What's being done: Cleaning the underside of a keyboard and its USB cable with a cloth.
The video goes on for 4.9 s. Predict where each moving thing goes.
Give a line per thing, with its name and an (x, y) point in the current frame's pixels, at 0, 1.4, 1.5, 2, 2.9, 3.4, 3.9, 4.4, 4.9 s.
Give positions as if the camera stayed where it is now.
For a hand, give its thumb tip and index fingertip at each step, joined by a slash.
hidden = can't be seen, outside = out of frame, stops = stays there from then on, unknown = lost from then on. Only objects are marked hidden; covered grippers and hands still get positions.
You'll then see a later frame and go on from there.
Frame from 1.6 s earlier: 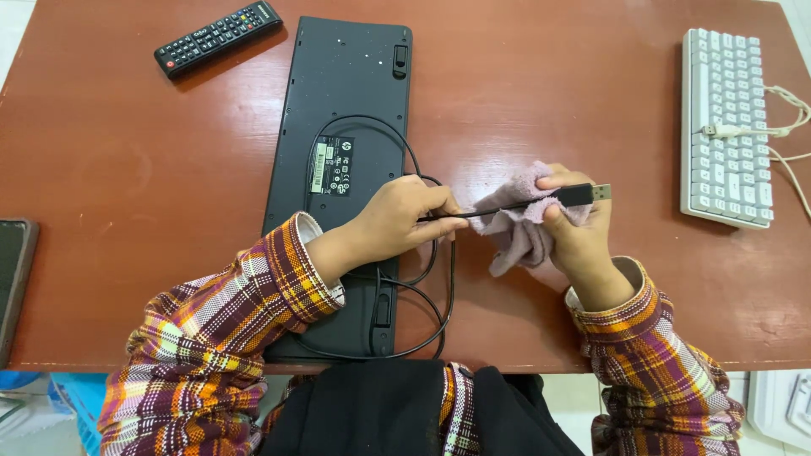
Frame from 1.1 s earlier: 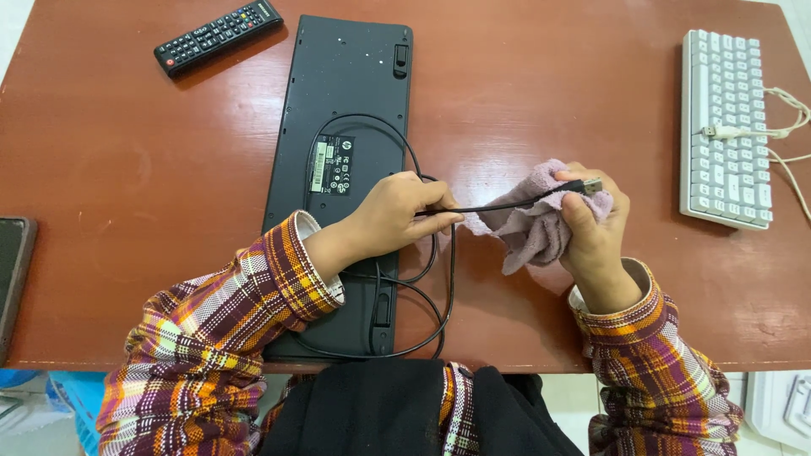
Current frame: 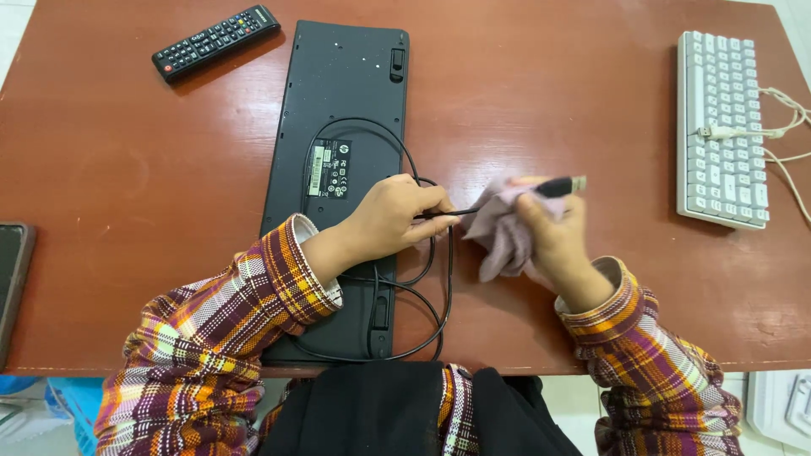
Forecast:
lilac cleaning cloth: (509, 228) (522, 218) (534, 213) (537, 206) (530, 206) (498, 225) (485, 234) (487, 249) (496, 247)
black USB keyboard cable: (451, 213) (451, 208) (449, 206) (449, 205) (448, 204) (447, 214) (448, 216) (445, 197) (451, 224)
left hand: (455, 225)/(443, 220) (456, 217)/(440, 214) (454, 213)/(437, 212) (453, 212)/(438, 210) (451, 212)/(437, 210) (454, 223)/(444, 219) (454, 226)/(447, 218) (449, 209)/(445, 201) (454, 228)/(454, 219)
right hand: (529, 195)/(516, 183) (548, 188)/(533, 176) (563, 181)/(548, 168) (588, 177)/(562, 165) (579, 177)/(559, 159) (518, 196)/(502, 187) (507, 205)/(489, 198) (520, 210)/(491, 204) (523, 208)/(491, 205)

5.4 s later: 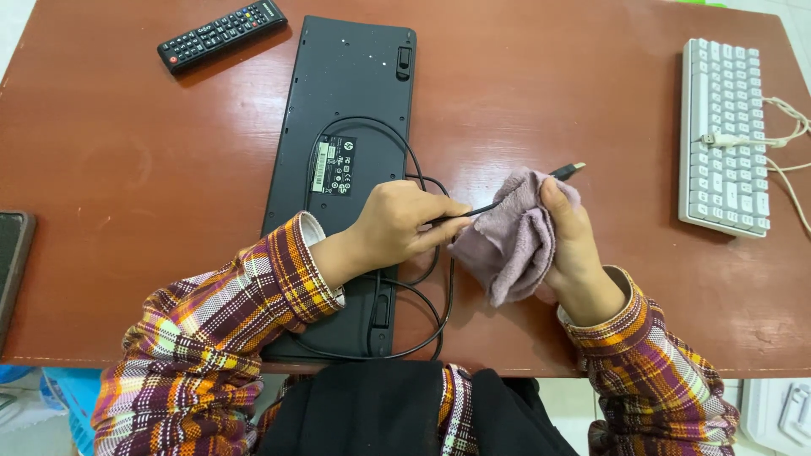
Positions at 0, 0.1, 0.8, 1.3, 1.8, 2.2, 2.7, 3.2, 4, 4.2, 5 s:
lilac cleaning cloth: (512, 236) (512, 238) (501, 245) (533, 219) (509, 243) (521, 236) (528, 227) (497, 239) (519, 233) (506, 240) (499, 234)
right hand: (552, 182)/(517, 187) (555, 179)/(519, 184) (529, 211)/(496, 195) (592, 194)/(534, 161) (551, 229)/(504, 207) (576, 211)/(511, 194) (587, 205)/(518, 168) (538, 240)/(493, 200) (567, 210)/(515, 185) (534, 231)/(501, 213) (505, 234)/(501, 210)

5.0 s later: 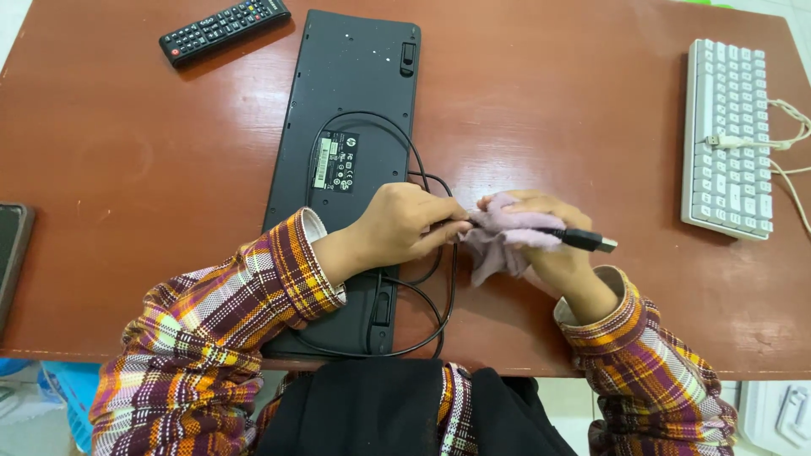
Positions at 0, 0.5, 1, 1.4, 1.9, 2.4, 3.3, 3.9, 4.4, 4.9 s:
lilac cleaning cloth: (504, 234) (502, 243) (515, 221) (501, 233) (518, 221) (515, 225) (506, 235) (504, 236) (506, 249) (522, 222)
black USB keyboard cable: (461, 222) (458, 228) (461, 213) (459, 228) (459, 194) (463, 219) stops
left hand: (467, 230)/(460, 222) (463, 235)/(459, 229) (458, 206)/(456, 220) (459, 217)/(451, 233) (454, 189)/(447, 209) (465, 222)/(460, 228) (465, 221)/(459, 223) stops
right hand: (511, 234)/(507, 210) (495, 246)/(495, 227) (504, 230)/(515, 204) (488, 236)/(494, 211) (532, 206)/(530, 178) (551, 200)/(526, 175) (546, 194)/(506, 190) (541, 188)/(502, 182) (532, 193)/(499, 193) (572, 170)/(526, 169)

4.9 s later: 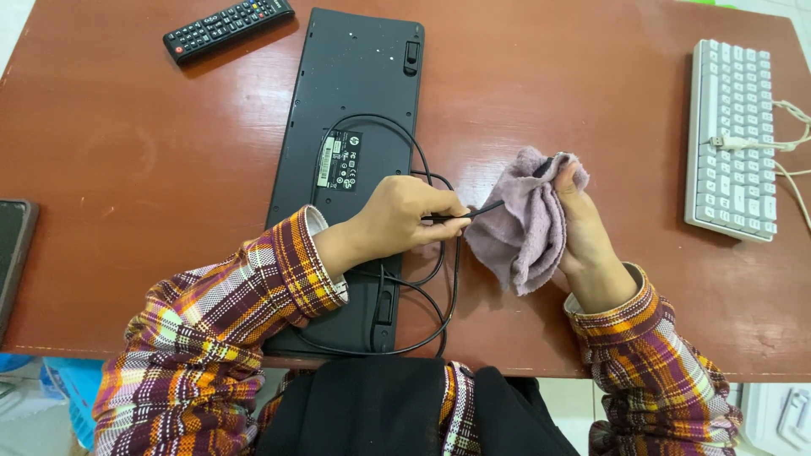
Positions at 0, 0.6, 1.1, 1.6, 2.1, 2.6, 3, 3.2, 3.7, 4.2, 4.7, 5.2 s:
lilac cleaning cloth: (522, 222) (520, 228) (513, 236) (503, 240) (497, 244) (514, 227) (507, 241) (520, 232) (504, 242) (516, 227) (519, 220) (513, 229)
left hand: (465, 224)/(460, 219) (468, 226)/(459, 222) (468, 231)/(455, 228) (465, 234)/(454, 226) (464, 232)/(451, 225) (470, 229)/(458, 228) (473, 235)/(460, 235) (474, 230)/(461, 234) (472, 225)/(460, 235) (472, 233)/(463, 234) (462, 207)/(454, 226) (466, 226)/(451, 242)
right hand: (572, 170)/(526, 168) (567, 180)/(519, 175) (558, 202)/(516, 189) (531, 207)/(502, 198) (525, 210)/(499, 198) (557, 205)/(509, 182) (549, 217)/(512, 195) (566, 211)/(531, 186) (540, 222)/(520, 202) (548, 209)/(526, 189) (546, 202)/(522, 177) (537, 210)/(516, 189)

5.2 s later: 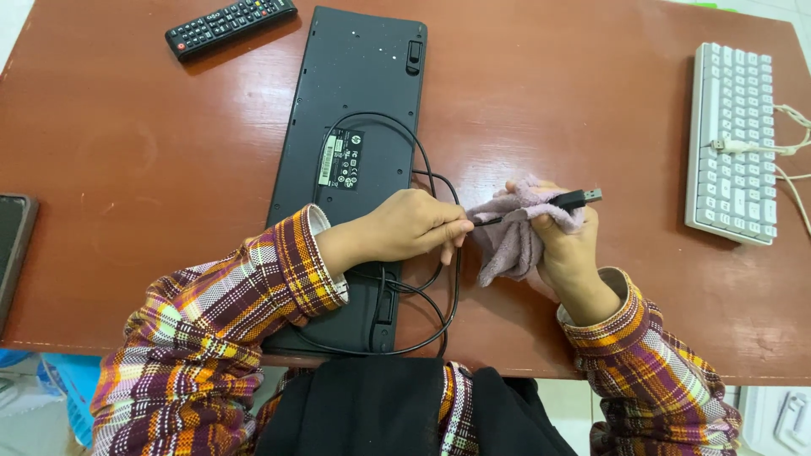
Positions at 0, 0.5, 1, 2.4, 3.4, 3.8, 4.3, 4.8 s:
lilac cleaning cloth: (516, 231) (503, 237) (524, 222) (518, 228) (529, 224) (503, 241) (504, 239) (517, 233)
left hand: (468, 226)/(453, 243) (470, 232)/(452, 245) (469, 217)/(460, 234) (470, 227)/(457, 241) (471, 226)/(462, 235) (469, 238)/(459, 244) (471, 235)/(465, 228) (469, 220)/(473, 212)
right hand: (540, 212)/(519, 190) (519, 217)/(504, 203) (569, 212)/(536, 173) (538, 208)/(521, 184) (563, 220)/(549, 183) (517, 222)/(511, 204) (521, 206)/(501, 195) (551, 186)/(510, 187)

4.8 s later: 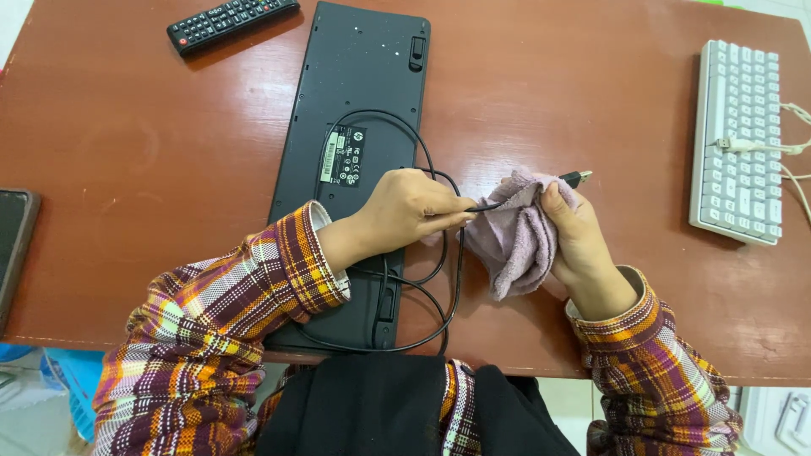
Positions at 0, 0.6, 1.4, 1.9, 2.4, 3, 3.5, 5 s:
lilac cleaning cloth: (518, 232) (508, 240) (516, 227) (522, 221) (521, 228) (515, 234) (522, 228) (536, 216)
right hand: (553, 184)/(512, 186) (537, 195)/(505, 196) (546, 195)/(516, 183) (548, 189)/(524, 179) (556, 185)/(520, 180) (548, 191)/(513, 189) (563, 184)/(521, 181) (590, 183)/(545, 176)

